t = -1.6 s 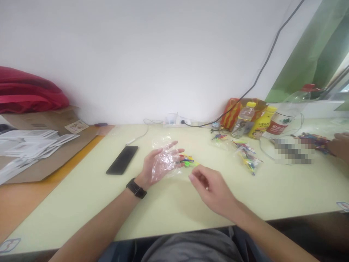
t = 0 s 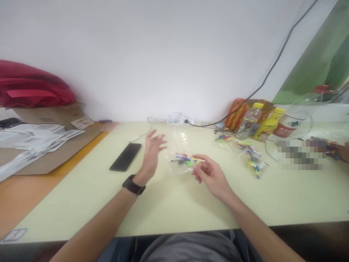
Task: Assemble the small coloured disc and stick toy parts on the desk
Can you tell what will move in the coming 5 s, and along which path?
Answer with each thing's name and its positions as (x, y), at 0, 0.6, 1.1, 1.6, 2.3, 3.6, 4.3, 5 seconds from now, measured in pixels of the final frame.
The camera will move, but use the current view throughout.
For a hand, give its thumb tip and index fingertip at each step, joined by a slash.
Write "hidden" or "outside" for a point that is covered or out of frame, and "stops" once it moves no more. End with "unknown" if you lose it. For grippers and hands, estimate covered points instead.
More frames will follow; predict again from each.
clear plastic bag: (180, 151) (181, 153) (180, 148) (179, 142) (180, 134) (178, 136) stops
yellow disc and stick part: (192, 159) (192, 159) (192, 159) (192, 159) (192, 159) (200, 125) (189, 133) (170, 148)
red disc and stick part: (185, 155) (185, 155) (185, 155) (185, 155) (185, 155) (201, 118) (190, 128) (195, 124)
left hand: (161, 136)/(159, 129) (169, 145)/(169, 149) (175, 141)/(176, 148) (172, 137)/(178, 135) (177, 143)/(188, 133) (176, 146)/(183, 140) (180, 142)/(187, 139) (179, 141)/(186, 139)
right hand: (194, 166)/(192, 159) (196, 168)/(193, 160) (199, 144)/(195, 131) (192, 139)/(190, 140) (197, 115)/(194, 114) (200, 118)/(201, 118) (188, 126)/(188, 122) (202, 120)/(196, 116)

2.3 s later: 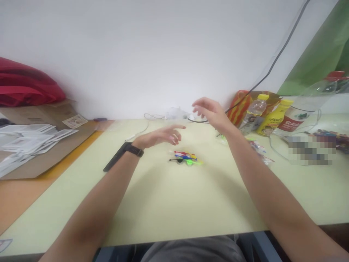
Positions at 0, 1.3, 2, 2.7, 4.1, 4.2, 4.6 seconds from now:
clear plastic bag: (177, 131) (176, 133) (174, 134) (174, 134) stops
yellow disc and stick part: (192, 156) (200, 120) (187, 129) (166, 147) (162, 147) stops
red disc and stick part: (184, 154) (201, 112) (187, 123) (194, 119) (171, 136) stops
white disc and stick part: (176, 152) (176, 152) (176, 152) (176, 152) (183, 149) (187, 144) (193, 123)
left hand: (174, 141)/(186, 130) (174, 144)/(181, 138) (177, 139)/(186, 136) (177, 139)/(185, 137) (174, 137)/(180, 135) (174, 137)/(179, 136) (176, 141)/(182, 138)
right hand: (195, 108)/(193, 108) (200, 113)/(200, 112) (187, 121)/(187, 118) (202, 114)/(195, 110) (188, 150)/(188, 151) (193, 144)/(192, 145) (201, 122)/(202, 125)

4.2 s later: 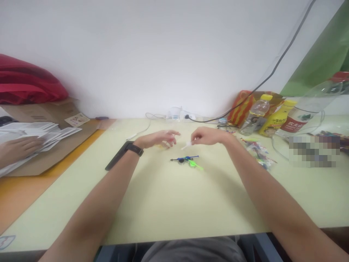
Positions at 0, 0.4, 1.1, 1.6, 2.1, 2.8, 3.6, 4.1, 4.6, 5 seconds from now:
clear plastic bag: (173, 135) (173, 136) (175, 136) (175, 136) (175, 136) (174, 134) (173, 125) (176, 125) (186, 153) (188, 154)
yellow disc and stick part: (162, 147) (162, 148) (163, 147) (163, 147) (163, 147) (164, 146) (171, 135) (178, 137) (185, 170) (186, 171)
red disc and stick part: (172, 136) (172, 136) hidden hidden hidden hidden (167, 130) (172, 126) (179, 153) (181, 155)
white disc and stick part: (188, 144) (196, 123) (187, 127) (187, 132) (186, 131) (183, 129) hidden hidden (175, 148) (178, 149)
blue disc and stick part: (187, 158) (187, 158) (187, 158) (187, 158) (187, 158) (187, 158) (187, 158) (194, 144) (196, 114) (188, 134)
left hand: (175, 137)/(181, 136) (177, 141)/(183, 138) (179, 139)/(186, 137) (179, 139)/(185, 138) (181, 140)/(187, 139) (181, 136)/(186, 134) (172, 122)/(171, 127) (180, 131)/(179, 129) (188, 160)/(188, 151) (190, 164)/(190, 151)
right hand: (194, 144)/(193, 146) (202, 122)/(203, 125) (194, 128)/(192, 130) (193, 129)/(192, 129) (190, 128)/(187, 128) (188, 128)/(186, 126) (196, 143)/(193, 142) (200, 143)/(200, 143) (206, 106)/(202, 106) (194, 125)/(185, 123)

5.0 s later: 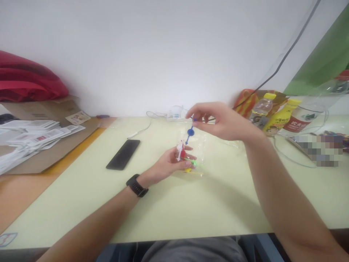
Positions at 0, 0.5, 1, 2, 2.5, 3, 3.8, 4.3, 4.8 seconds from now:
clear plastic bag: (190, 153) (163, 129) (159, 131) (175, 146) (164, 140) (171, 145) (176, 147) stops
yellow disc and stick part: (188, 170) (170, 145) hidden hidden hidden hidden hidden hidden hidden
red disc and stick part: (183, 154) (157, 133) (156, 136) (171, 151) (161, 141) (170, 150) (173, 155) stops
white disc and stick part: (180, 148) hidden hidden hidden hidden hidden (172, 150) stops
blue disc and stick part: (191, 132) (161, 130) (160, 135) (177, 150) (165, 139) (174, 150) (179, 154) stops
black disc and stick part: (182, 159) (182, 159) (183, 160) (181, 141) (172, 139) (166, 138) (181, 148) stops
green disc and stick part: (194, 163) (194, 163) (194, 163) (194, 163) (194, 163) (195, 131) (181, 135) (182, 140) (184, 142)
left hand: (192, 163)/(192, 150) (168, 136)/(168, 128) (170, 144)/(165, 134) (184, 162)/(182, 151) (178, 151)/(174, 140) (182, 158)/(177, 145) (186, 159)/(183, 148) stops
right hand: (197, 124)/(188, 122) (203, 111)/(198, 111) (180, 160)/(181, 160) (181, 131)/(181, 134) (191, 148)/(192, 147) (197, 123)/(195, 122) (184, 126)/(178, 130) (188, 131)/(180, 136) (191, 134)/(177, 135)

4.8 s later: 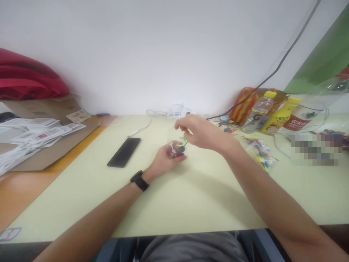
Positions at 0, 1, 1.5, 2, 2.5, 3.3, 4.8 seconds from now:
clear plastic bag: (177, 146) (184, 159) (193, 157) (192, 161) (191, 168) (190, 167) (190, 174)
red disc and stick part: (174, 154) (186, 161) (194, 165) (193, 169) (191, 177) (190, 176) (191, 183)
white disc and stick part: (173, 149) (175, 159) (180, 162) (185, 166) (182, 173) (181, 172) (181, 177)
blue disc and stick part: (180, 154) (192, 160) (200, 164) (198, 168) (197, 176) (195, 175) (196, 181)
black disc and stick part: (182, 148) hidden hidden (191, 162) (189, 170) (188, 169) (189, 175)
green disc and stick part: (184, 138) (183, 156) (186, 157) (189, 159) (186, 165) (185, 164) (184, 170)
left hand: (187, 157)/(185, 148) (195, 166)/(193, 156) (191, 160)/(190, 148) (187, 151)/(186, 153) (185, 153)/(180, 155) (180, 151)/(180, 149) (184, 155)/(183, 154)
right hand: (191, 131)/(177, 132) (195, 151)/(193, 145) (203, 146)/(203, 149) (201, 146)/(202, 150) (197, 149)/(199, 153) (202, 150)/(196, 149) (196, 154)/(193, 155)

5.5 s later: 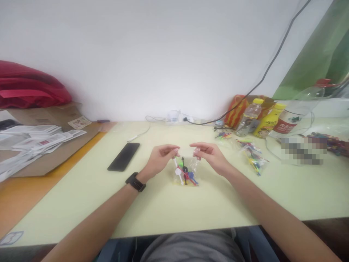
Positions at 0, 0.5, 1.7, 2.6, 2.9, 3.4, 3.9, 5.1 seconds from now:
clear plastic bag: (186, 168) (186, 169) (187, 168) (189, 170) (187, 175) (195, 167) hidden (233, 150)
red disc and stick part: (187, 175) (188, 177) (190, 174) (190, 176) (189, 179) (197, 171) hidden hidden
white disc and stick part: (178, 172) (179, 173) (180, 169) (182, 171) (180, 174) (188, 166) hidden hidden
blue disc and stick part: (191, 175) (192, 176) (194, 172) (195, 175) (194, 179) (201, 170) hidden hidden
black disc and stick part: (185, 170) (185, 170) (186, 167) (188, 169) (187, 172) (194, 164) hidden hidden
green disc and stick part: (181, 164) (181, 165) (181, 160) (184, 163) (183, 166) (190, 158) hidden hidden
left hand: (179, 151)/(181, 149) (180, 154)/(180, 152) (180, 154)/(178, 153) (183, 157)/(184, 157) (185, 159)/(185, 161) (177, 153)/(174, 156) (183, 163)/(180, 166) (191, 172)/(189, 147)
right hand: (194, 152)/(190, 147) (193, 153)/(190, 150) (194, 150)/(191, 149) (191, 156)/(190, 159) (189, 160)/(188, 162) (199, 152)/(200, 155) (202, 158)/(200, 161) (190, 154)/(186, 150)

